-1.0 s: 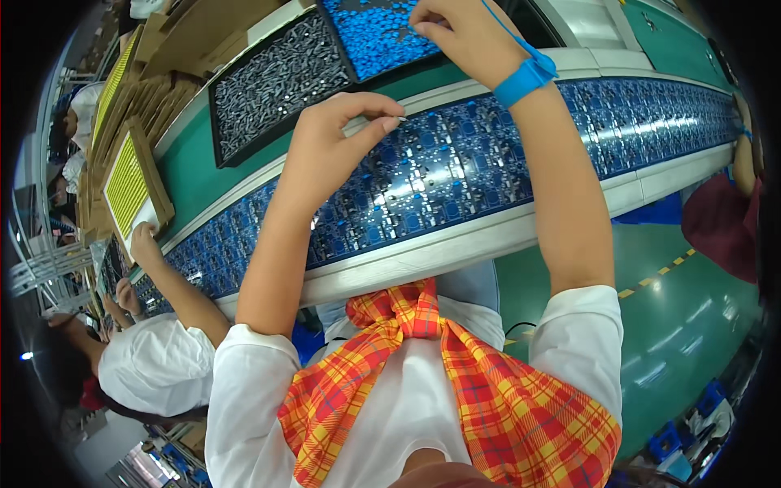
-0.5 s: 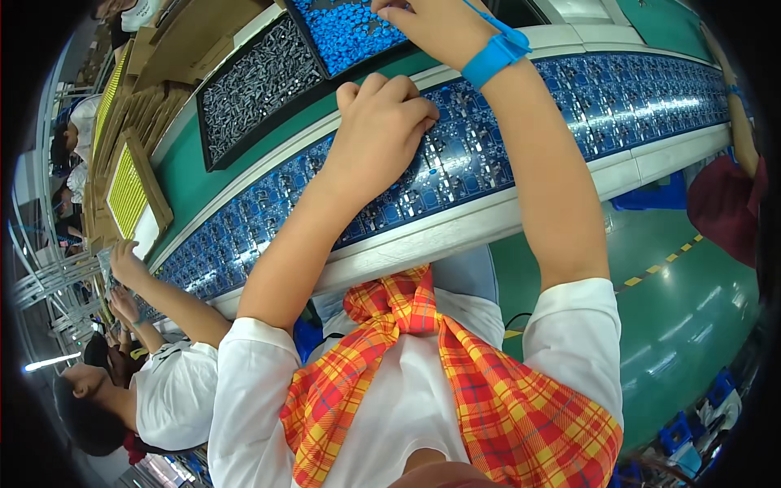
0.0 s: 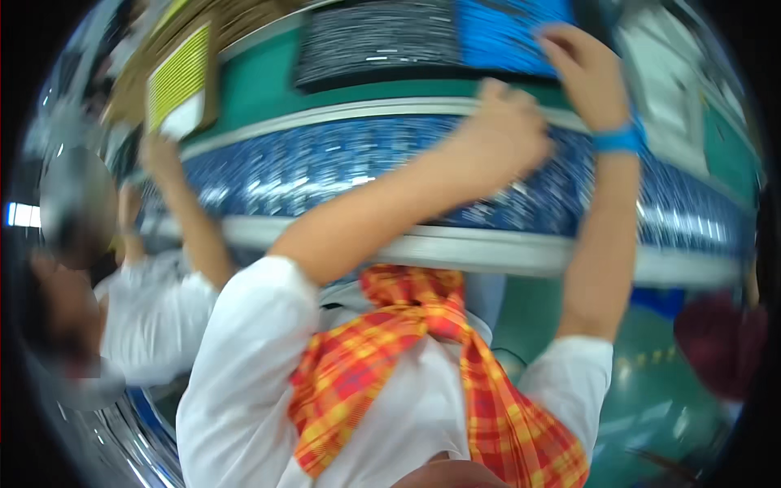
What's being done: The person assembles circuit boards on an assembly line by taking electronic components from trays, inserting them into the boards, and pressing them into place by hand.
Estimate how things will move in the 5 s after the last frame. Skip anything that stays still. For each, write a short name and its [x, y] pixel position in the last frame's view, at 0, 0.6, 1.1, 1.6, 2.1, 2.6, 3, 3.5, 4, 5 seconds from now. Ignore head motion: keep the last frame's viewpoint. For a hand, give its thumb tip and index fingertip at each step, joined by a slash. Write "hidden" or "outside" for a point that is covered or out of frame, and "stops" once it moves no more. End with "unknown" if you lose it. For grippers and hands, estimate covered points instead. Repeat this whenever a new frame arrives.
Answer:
left hand: [518, 153]/[525, 151] [440, 51]/[434, 48] [404, 65]/[401, 56] [394, 38]/[392, 36] [502, 96]/[513, 98] [524, 127]/[527, 120] [520, 132]/[528, 126] [531, 177]/[537, 182] [531, 175]/[541, 184] [567, 180]/[574, 178]
right hand: [544, 44]/[542, 34] [580, 53]/[574, 41] [572, 60]/[562, 43] [574, 97]/[569, 79] [572, 165]/[564, 158] [569, 160]/[563, 153] [565, 165]/[561, 152] [518, 54]/[526, 50] [519, 49]/[523, 46] [581, 43]/[582, 33]

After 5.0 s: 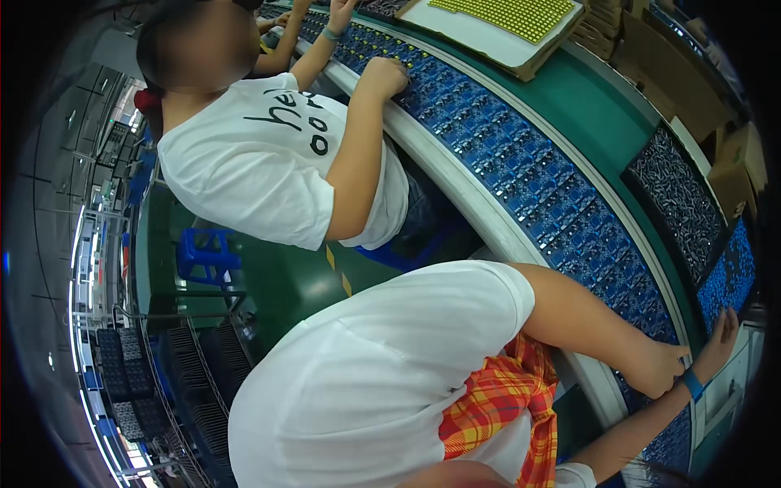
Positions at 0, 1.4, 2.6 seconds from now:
small blue component: hidden [659, 385] [643, 386]
left hand: [647, 383]/[650, 384] [665, 198]/[665, 187] [700, 255]/[698, 250]
right hand: [724, 313]/[729, 306] [659, 396]/[665, 385] [646, 392]/[647, 388]

